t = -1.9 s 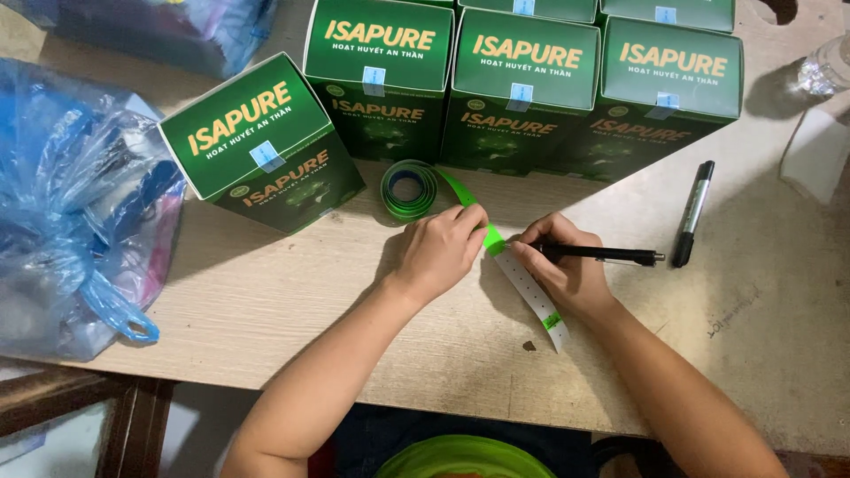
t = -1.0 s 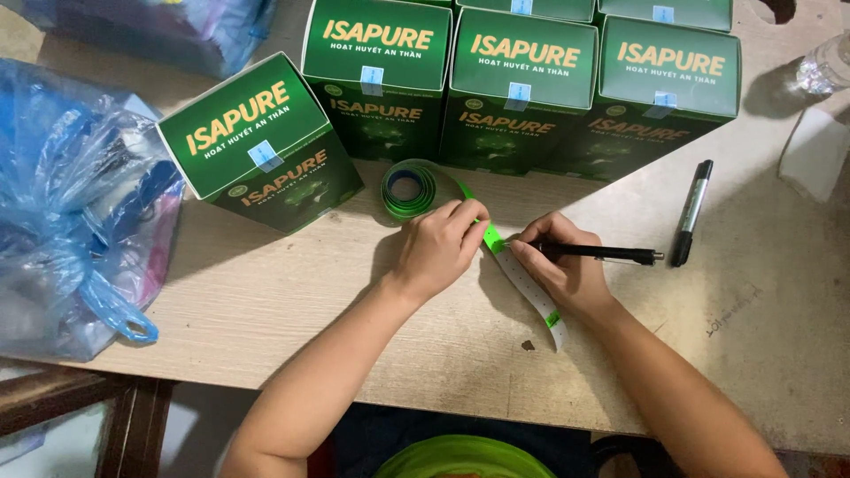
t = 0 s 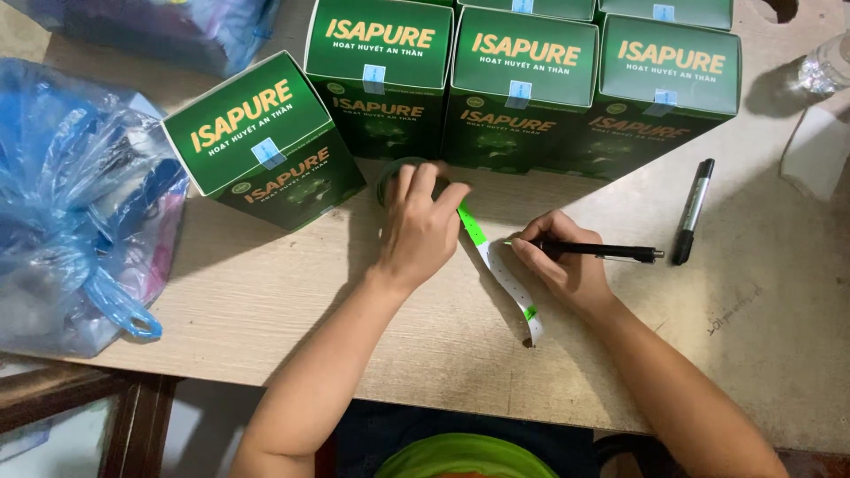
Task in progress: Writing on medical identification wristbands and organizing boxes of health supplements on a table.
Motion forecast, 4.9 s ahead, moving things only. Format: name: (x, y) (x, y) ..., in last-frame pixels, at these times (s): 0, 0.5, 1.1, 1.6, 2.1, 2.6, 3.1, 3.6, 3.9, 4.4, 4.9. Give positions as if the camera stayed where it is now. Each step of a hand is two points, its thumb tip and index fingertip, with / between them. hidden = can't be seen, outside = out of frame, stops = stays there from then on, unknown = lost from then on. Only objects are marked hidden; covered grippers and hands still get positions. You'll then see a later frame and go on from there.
roll of green label strip: (462, 211) (446, 194) (459, 201) stops
left hand: (451, 206)/(464, 192) (473, 237)/(484, 231) (492, 298)/(488, 253) (487, 302)/(487, 262) stops

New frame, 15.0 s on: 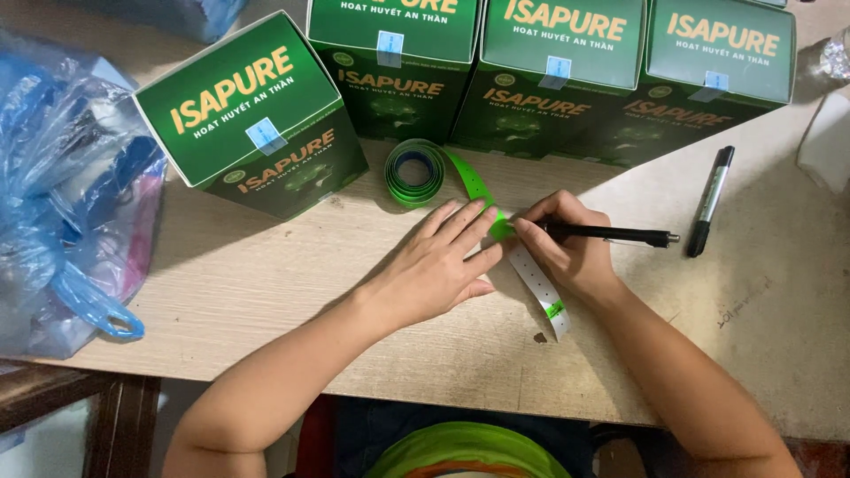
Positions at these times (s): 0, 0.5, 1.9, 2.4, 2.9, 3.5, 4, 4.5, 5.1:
black ballpoint pen: (596, 232) (594, 233) (599, 221) (602, 209) (602, 209) (614, 213) (620, 229) (608, 260) (649, 262)
roll of green label strip: (471, 181) (474, 181) (477, 184) (495, 186) (501, 195) (507, 200) (499, 200) (481, 211) (481, 224)
left hand: (492, 290)/(500, 247) (491, 292)/(501, 251) (491, 292)/(497, 253) (510, 289)/(503, 258) (518, 279)/(511, 258) (517, 285)/(514, 263) (507, 292)/(509, 272) (501, 307)/(500, 285) (492, 314)/(504, 286)
right hand: (522, 222)/(531, 223) (520, 225)/(528, 224) (524, 216)/(534, 217) (529, 208)/(543, 212) (533, 209)/(547, 211) (540, 215)/(550, 216) (549, 223)/(559, 230) (533, 259)/(539, 258) (573, 253)/(585, 252)

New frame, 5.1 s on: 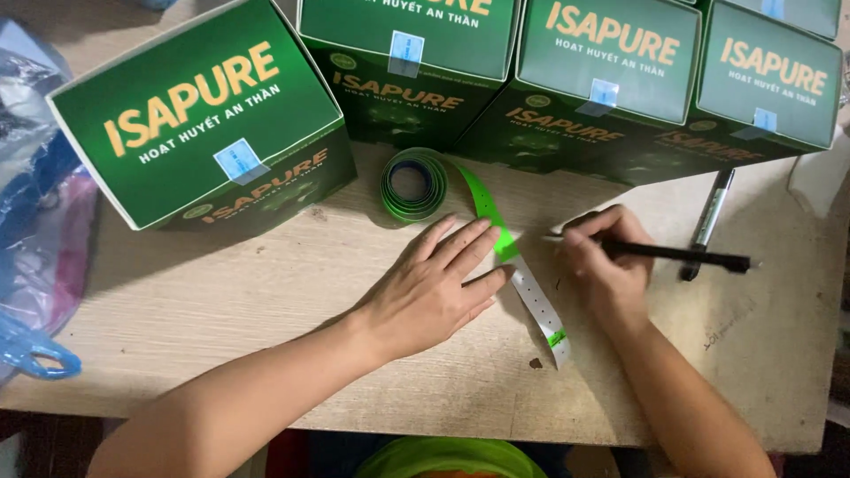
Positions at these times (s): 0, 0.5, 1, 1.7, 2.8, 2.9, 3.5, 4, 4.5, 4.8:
black ballpoint pen: (651, 251) (613, 287) (611, 285) (614, 281) (616, 279) (617, 277) (616, 282) (620, 276) (627, 272) (629, 273)
left hand: (489, 298)/(504, 269) (488, 305)/(495, 283) (486, 307)/(493, 283) (488, 306)/(494, 281) (491, 303)/(496, 283) (492, 302)/(497, 282) (491, 302)/(501, 280) stops
right hand: (573, 236)/(585, 236) (529, 267)/(545, 263) (528, 265)/(542, 260) (528, 263)/(543, 259) (530, 262)/(545, 260) (532, 261)/(545, 256) (537, 260)/(550, 256) (539, 255)/(550, 253) (546, 251)/(553, 249) (547, 251)/(557, 251)

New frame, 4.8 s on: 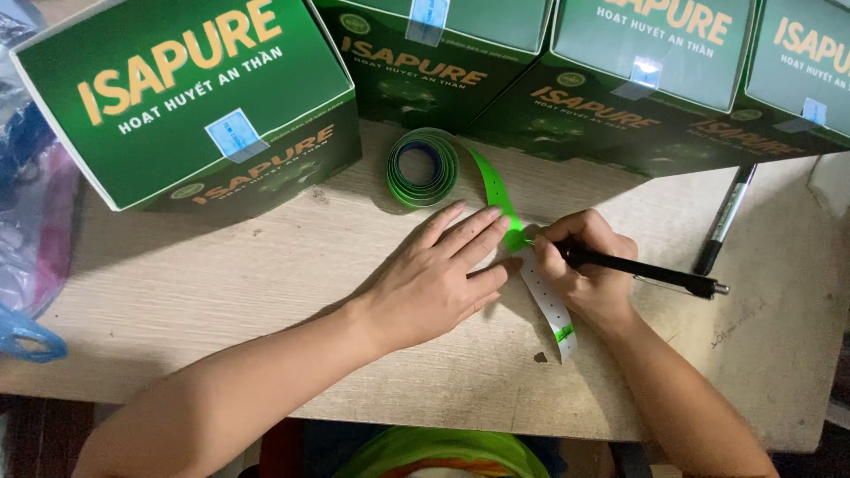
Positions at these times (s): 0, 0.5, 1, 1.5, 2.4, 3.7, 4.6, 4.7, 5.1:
black ballpoint pen: (628, 266) (625, 263) (628, 262) (629, 256) (624, 210) (614, 204) stops
roll of green label strip: (494, 185) (493, 184) (491, 184) (493, 184) (496, 175) (467, 132) stops
left hand: (491, 294)/(504, 268) (488, 293)/(499, 269) (487, 295)/(499, 268) (486, 294)/(498, 271) (494, 266)/(509, 231) (480, 216)/(509, 199) stops
right hand: (546, 241)/(555, 241) (543, 239)/(553, 235) (542, 240)/(553, 240) (548, 237)/(555, 235) (539, 201)/(551, 203) (537, 196)/(543, 197) stops

